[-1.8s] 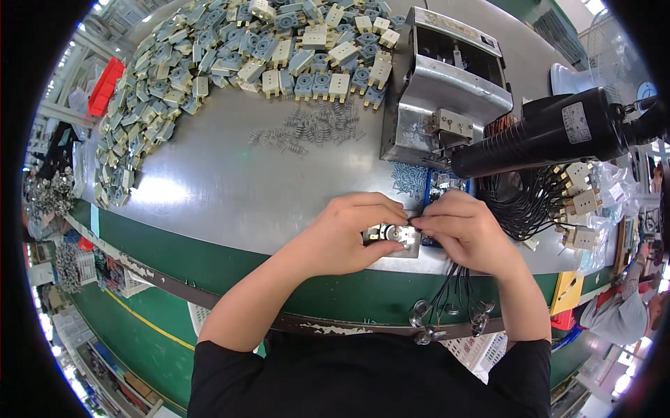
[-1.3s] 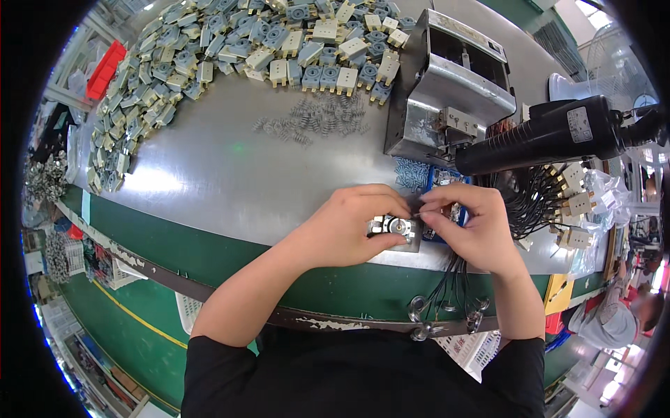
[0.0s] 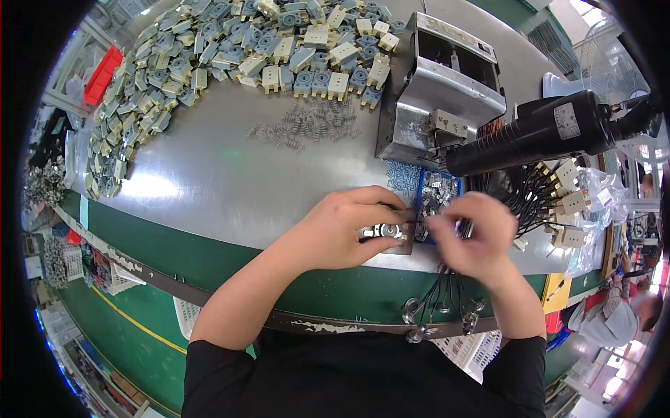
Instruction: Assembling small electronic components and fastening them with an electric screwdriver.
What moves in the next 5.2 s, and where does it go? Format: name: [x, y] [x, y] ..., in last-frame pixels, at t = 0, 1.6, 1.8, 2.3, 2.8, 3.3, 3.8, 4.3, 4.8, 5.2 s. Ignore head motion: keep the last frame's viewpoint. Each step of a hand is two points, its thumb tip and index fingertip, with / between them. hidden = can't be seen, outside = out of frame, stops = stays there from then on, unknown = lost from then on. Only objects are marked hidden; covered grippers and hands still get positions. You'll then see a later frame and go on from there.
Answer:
black electric screwdriver: [534, 133] [554, 101] [555, 103] [548, 139] [527, 200] [523, 217] [515, 237] [573, 131] [551, 107] [548, 108]
right hand: [442, 221]/[455, 196] [608, 125]/[538, 46] [606, 127]/[535, 48] [614, 177]/[516, 70] [595, 257]/[493, 107] [567, 302]/[490, 139] [451, 288]/[476, 199] [634, 173]/[567, 67] [614, 138]/[543, 52] [602, 138]/[529, 56]

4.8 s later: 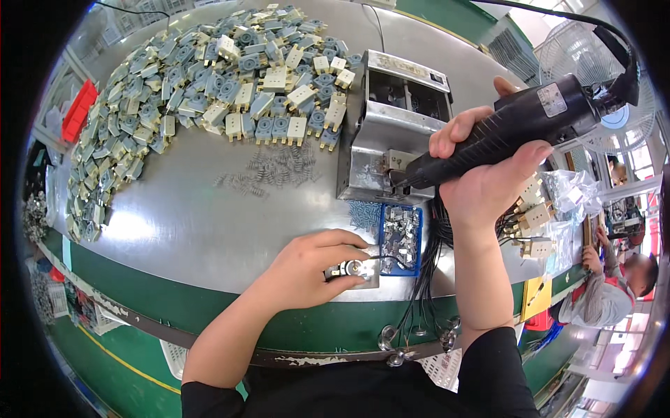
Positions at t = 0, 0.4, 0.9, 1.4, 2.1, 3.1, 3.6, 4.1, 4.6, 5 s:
black electric screwdriver: [505, 127] [501, 129] [506, 186] [487, 196] [480, 240] [424, 166] [452, 138] stops
assembled thermostat switch with black lead: [349, 269] [350, 268] [359, 264] [358, 264] [353, 263] [354, 285] [351, 289] [534, 268] [516, 268] [516, 268]
left hand: [354, 282]/[363, 259] [356, 282]/[362, 257] [363, 279]/[364, 255] [363, 280]/[360, 257] [361, 280]/[359, 259] [363, 293]/[363, 281] [375, 303]/[357, 274] [374, 326]/[374, 308] [374, 334]/[375, 324] [377, 333]/[374, 325]
right hand: [565, 159]/[491, 76] [550, 164]/[476, 84] [556, 253]/[437, 110] [516, 276]/[406, 135] [390, 327]/[371, 236] [411, 240]/[427, 164] [385, 305]/[371, 299] [535, 248]/[554, 249] [429, 298]/[434, 294] [428, 294]/[431, 300]

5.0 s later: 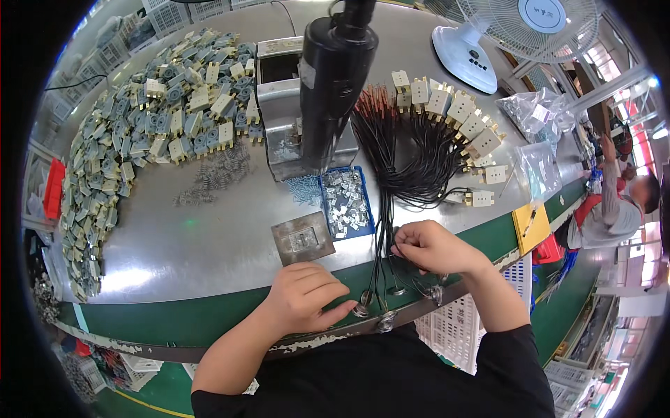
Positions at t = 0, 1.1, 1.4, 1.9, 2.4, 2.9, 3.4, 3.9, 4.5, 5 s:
round metal capsule with black lead: hidden [449, 272] [444, 270] hidden hidden hidden [327, 255] [329, 265] [324, 270] [325, 259]
left hand: [351, 301]/[343, 293] [347, 296]/[340, 293] [347, 295]/[339, 293] [335, 267]/[335, 243] [320, 281]/[308, 275] [310, 273]/[301, 275] [328, 257]/[338, 238] [327, 280]/[337, 254] [339, 291]/[319, 263] [315, 258]/[314, 255]
right hand: [397, 250]/[404, 256] [427, 260]/[428, 245] [509, 153]/[425, 160] [340, 268]/[333, 258] [344, 267]/[335, 261] [346, 261]/[338, 256] [350, 253]/[347, 245] [352, 262]/[352, 253] [340, 264]/[349, 259] [343, 253]/[339, 242]

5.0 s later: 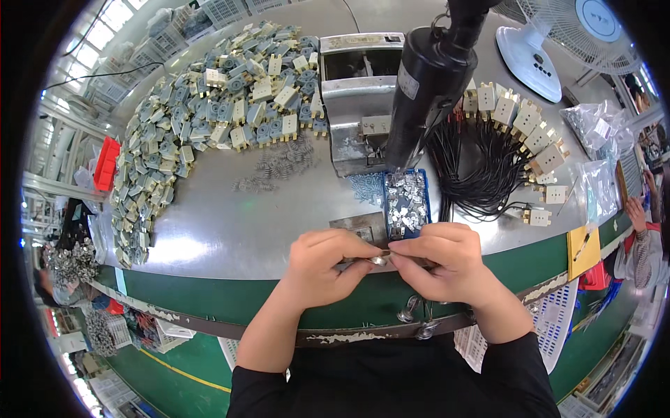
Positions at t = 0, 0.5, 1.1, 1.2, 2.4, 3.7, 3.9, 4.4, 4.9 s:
round metal capsule with black lead: [378, 260] [372, 241] [381, 259] [379, 257] [380, 242] [399, 243] [385, 238] [409, 232] [421, 236]
grey and cream switch housing: hidden hidden hidden hidden hidden hidden [240, 112] [276, 190] [342, 247]
left hand: [369, 258]/[368, 255] [375, 255]/[376, 243] [375, 254]/[388, 253] [372, 252]/[387, 252] [384, 251]/[396, 250] [262, 123]/[251, 117] [264, 119]/[250, 115] [273, 201]/[268, 176] [348, 255]/[336, 211]
right hand: [397, 257]/[394, 246] [408, 251]/[393, 232] [408, 245]/[396, 238] [409, 247]/[395, 239] [411, 245]/[391, 229] [423, 226]/[424, 215] [421, 227]/[424, 220] [423, 212]/[427, 208] [427, 213]/[430, 207]

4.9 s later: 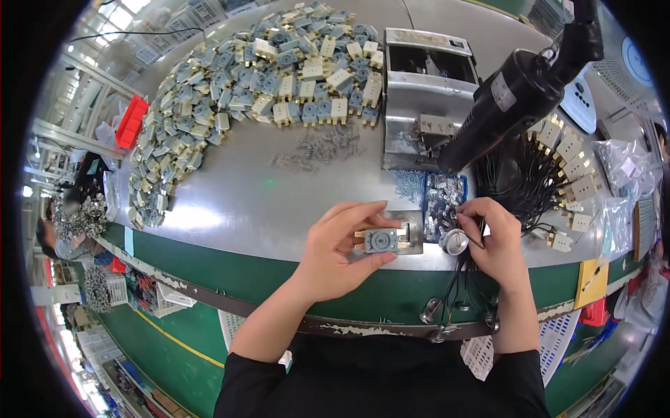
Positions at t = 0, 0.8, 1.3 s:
grey and cream switch housing: [380, 240] [310, 214] [395, 233]
left hand: [384, 249]/[380, 203] [293, 181]/[319, 196] [408, 250]/[394, 216]

